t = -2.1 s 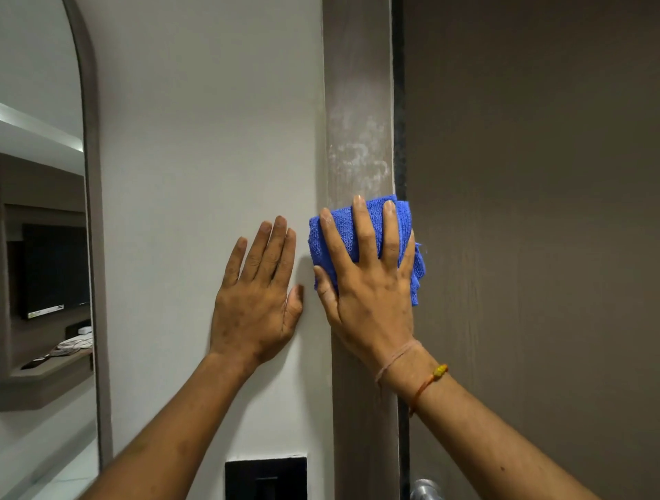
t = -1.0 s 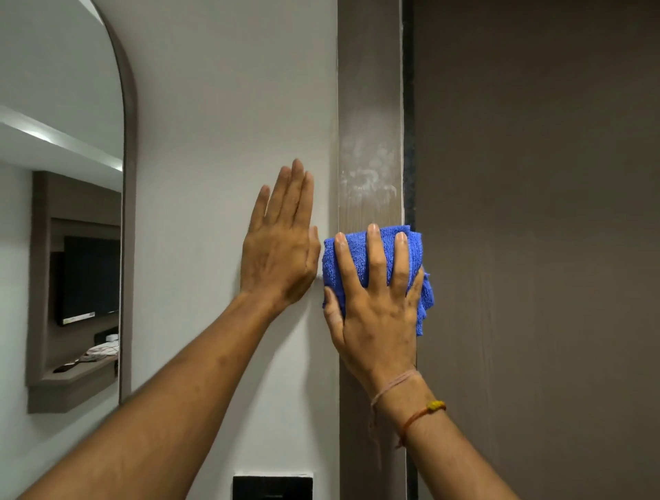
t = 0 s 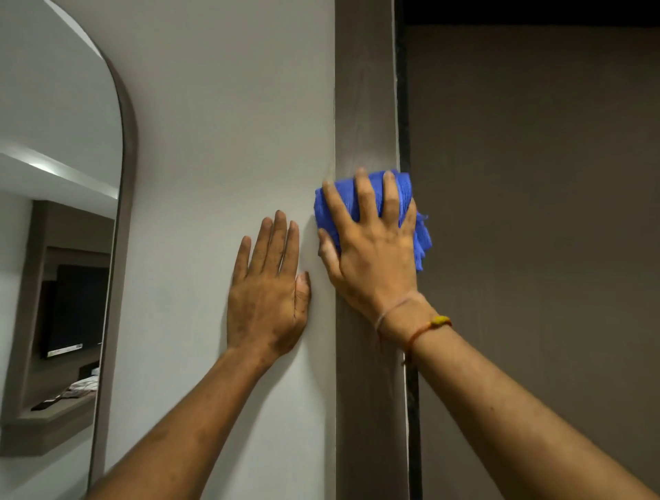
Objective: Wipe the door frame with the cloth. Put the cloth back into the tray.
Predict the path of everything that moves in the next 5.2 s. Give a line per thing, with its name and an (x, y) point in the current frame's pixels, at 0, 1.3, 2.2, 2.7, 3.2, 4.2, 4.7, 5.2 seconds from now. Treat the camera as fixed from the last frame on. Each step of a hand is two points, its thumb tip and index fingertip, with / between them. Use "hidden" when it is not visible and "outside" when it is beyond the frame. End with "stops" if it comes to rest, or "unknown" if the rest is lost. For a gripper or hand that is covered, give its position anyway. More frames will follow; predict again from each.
folded blue cloth: (368, 221) (368, 197) (367, 173) (368, 204) (374, 317) hidden hidden hidden
left hand: (304, 271)/(290, 222) (309, 233)/(294, 186) (308, 235)/(295, 187) (310, 238)/(296, 191) (316, 302)/(305, 266) unknown
right hand: (321, 236)/(333, 185) (319, 204)/(337, 153) (319, 191)/(334, 133) (317, 221)/(330, 160) (332, 344)/(339, 276) unknown

